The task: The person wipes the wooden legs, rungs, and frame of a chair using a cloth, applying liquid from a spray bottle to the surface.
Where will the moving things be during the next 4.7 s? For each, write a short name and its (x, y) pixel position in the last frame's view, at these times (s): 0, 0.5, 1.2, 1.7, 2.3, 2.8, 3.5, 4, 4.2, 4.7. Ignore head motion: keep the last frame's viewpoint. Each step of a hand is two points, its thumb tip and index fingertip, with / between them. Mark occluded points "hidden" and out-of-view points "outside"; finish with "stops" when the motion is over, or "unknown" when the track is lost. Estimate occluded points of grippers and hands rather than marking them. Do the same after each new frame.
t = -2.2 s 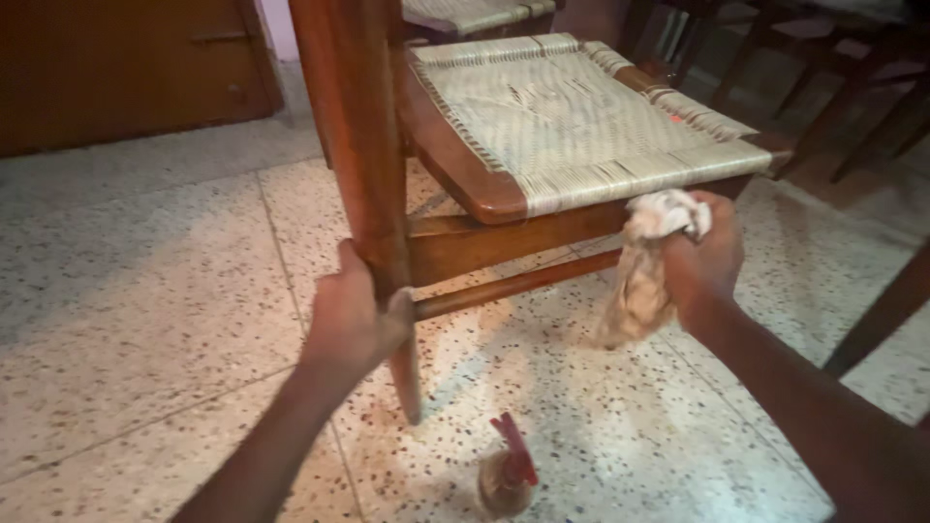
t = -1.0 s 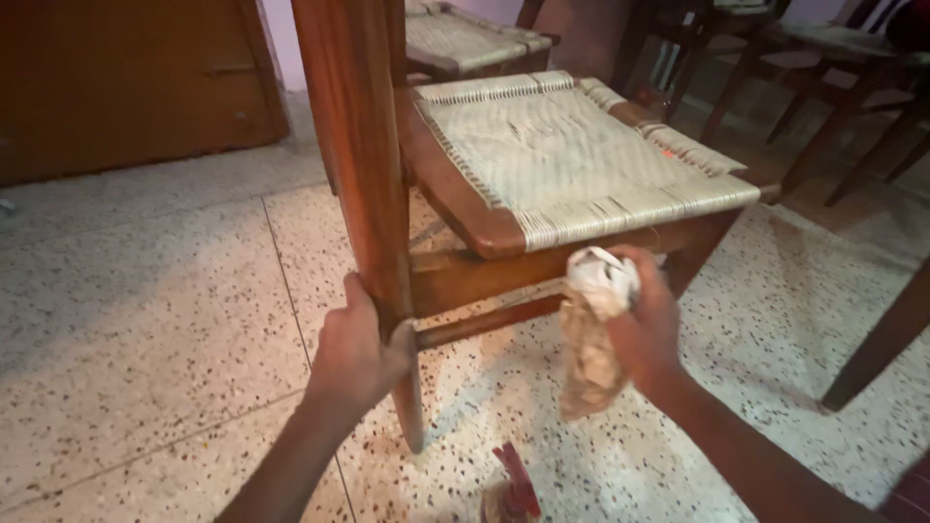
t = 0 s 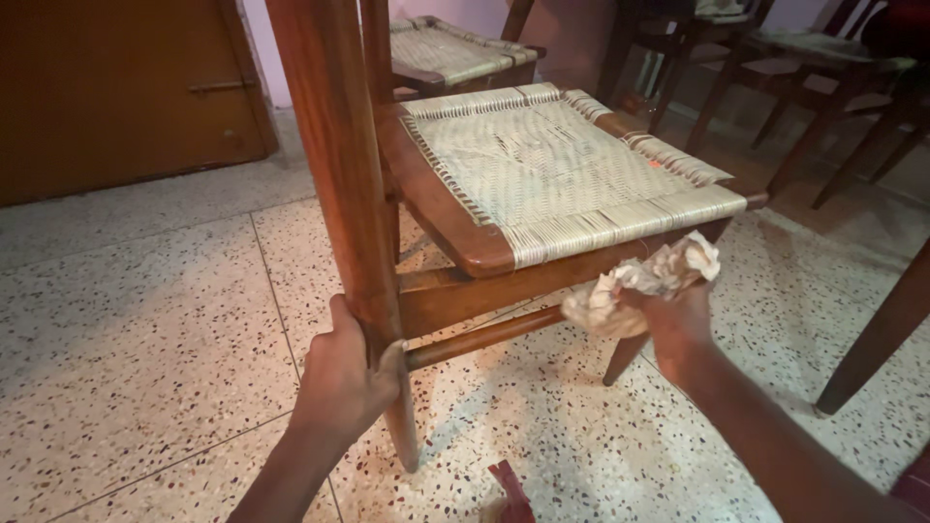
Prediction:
crumpled off-white cloth: (642, 285) (510, 345) (660, 275) (537, 323) (570, 315) (659, 285) (460, 356) (603, 306) (662, 293) (607, 312)
right hand: (624, 294)/(660, 264) (520, 346)/(525, 331) (671, 274)/(694, 261) (530, 331)/(550, 308) (570, 317)/(592, 292) (658, 300)/(683, 279) (475, 361)/(487, 322) (606, 327)/(619, 308) (656, 307)/(671, 301) (612, 316)/(593, 322)

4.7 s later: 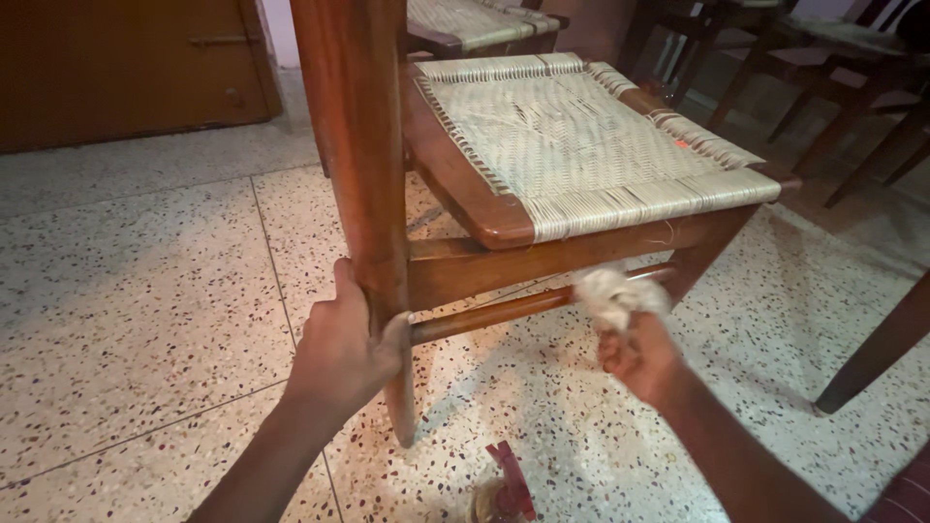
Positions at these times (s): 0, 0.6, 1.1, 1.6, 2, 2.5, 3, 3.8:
crumpled off-white cloth: (618, 296) (456, 354) (495, 328) (463, 338) (615, 312) (599, 309) (449, 352) (590, 313)
right hand: (623, 301)/(602, 306) (472, 333)/(476, 349) (503, 308)/(528, 283) (470, 378)/(445, 328) (615, 303)/(608, 288) (613, 318)/(613, 275) (462, 381)/(438, 320) (594, 289)/(606, 275)

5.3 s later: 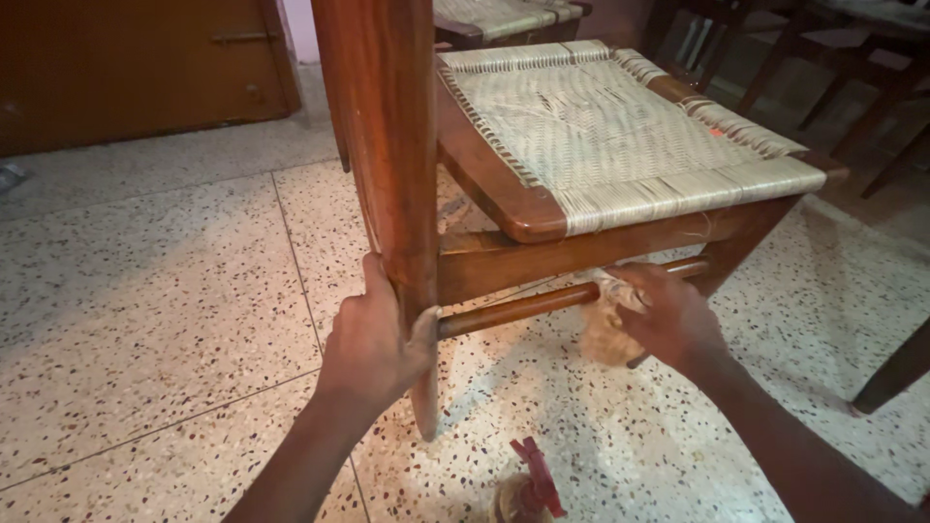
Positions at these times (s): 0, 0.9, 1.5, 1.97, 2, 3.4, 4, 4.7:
crumpled off-white cloth: (610, 317) (469, 359) (622, 315) (673, 299) (683, 296) (449, 353) (552, 341) (565, 317)
right hand: (611, 311)/(613, 273) (488, 368)/(458, 320) (627, 294)/(628, 279) (696, 293)/(678, 262) (702, 295)/(683, 263) (445, 373)/(434, 334) (558, 338)/(535, 298) (572, 319)/(586, 289)

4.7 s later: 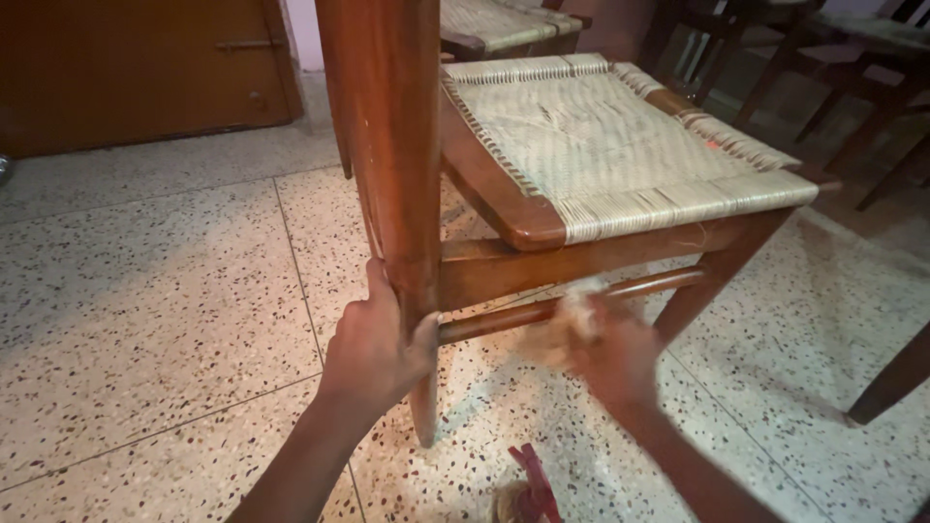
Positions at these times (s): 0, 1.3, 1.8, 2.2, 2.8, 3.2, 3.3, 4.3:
crumpled off-white cloth: (564, 323) (434, 313) (469, 240) (481, 194) (508, 237) (481, 205) (479, 201) (492, 193)
left hand: (431, 324)/(377, 264) (403, 327)/(410, 298) (438, 289)/(408, 288) (450, 249)/(402, 220) (446, 264)/(384, 218) (444, 276)/(371, 212) (445, 270)/(365, 203) (448, 258)/(383, 216)
right hand: (570, 325)/(584, 295) (443, 325)/(459, 278) (487, 263)/(476, 200) (499, 202)/(481, 144) (528, 221)/(528, 178) (482, 236)/(489, 171) (480, 248)/(484, 167) (524, 239)/(514, 202)

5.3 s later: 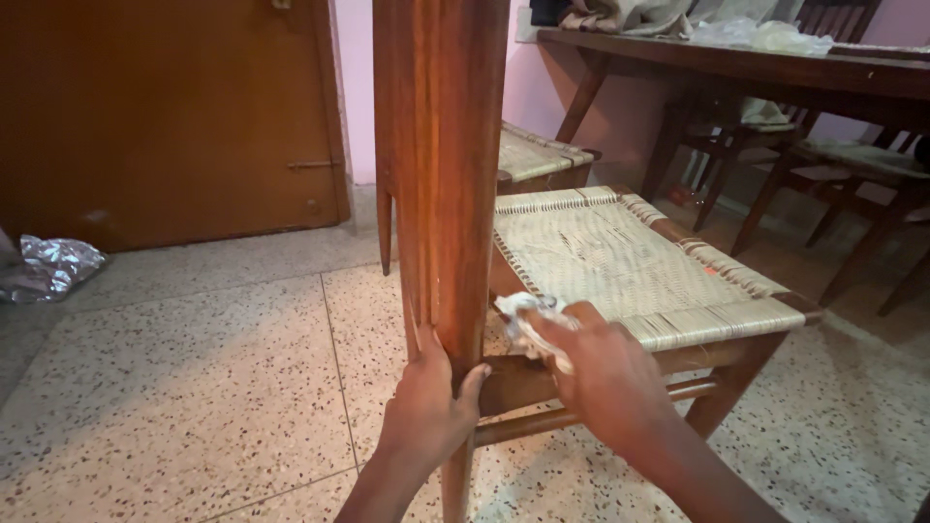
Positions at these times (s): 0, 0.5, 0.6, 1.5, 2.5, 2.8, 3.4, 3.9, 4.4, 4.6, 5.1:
crumpled off-white cloth: (533, 325) (515, 308) (522, 310) (540, 321) (554, 330) (521, 304) (536, 331) (512, 311) (520, 313) (517, 308) (539, 332)
left hand: (484, 367)/(431, 330) (480, 361)/(446, 336) (478, 364)/(444, 352) (486, 365)/(458, 355) (478, 367)/(445, 354) (477, 372)/(441, 351) (478, 370)/(444, 350) (478, 370)/(442, 347) (478, 367)/(443, 342) (478, 367)/(441, 324) (483, 371)/(447, 351)
right hand: (559, 364)/(524, 306) (537, 333)/(524, 301) (543, 346)/(530, 311) (560, 341)/(543, 306) (576, 359)/(553, 312) (531, 331)/(517, 291) (549, 352)/(542, 328) (523, 315)/(508, 292) (533, 328)/(513, 296) (513, 307)/(504, 282) (550, 353)/(536, 324)

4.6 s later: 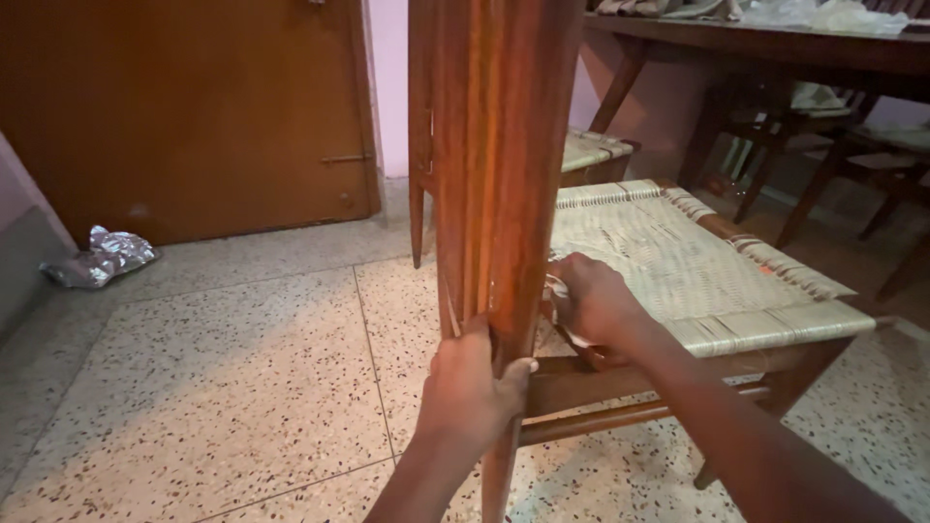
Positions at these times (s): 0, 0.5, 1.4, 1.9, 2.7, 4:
crumpled off-white cloth: (559, 301) (587, 327) (572, 319) (571, 309) (575, 293) (585, 304)
left hand: (527, 363)/(487, 318) (532, 367)/(493, 346) (529, 370)/(485, 343) (531, 367)/(492, 344) stops
right hand: (556, 300)/(546, 274) (598, 349)/(583, 318) (593, 339)/(573, 309) (589, 331)/(567, 302) (603, 318)/(576, 280) (606, 332)/(606, 312)

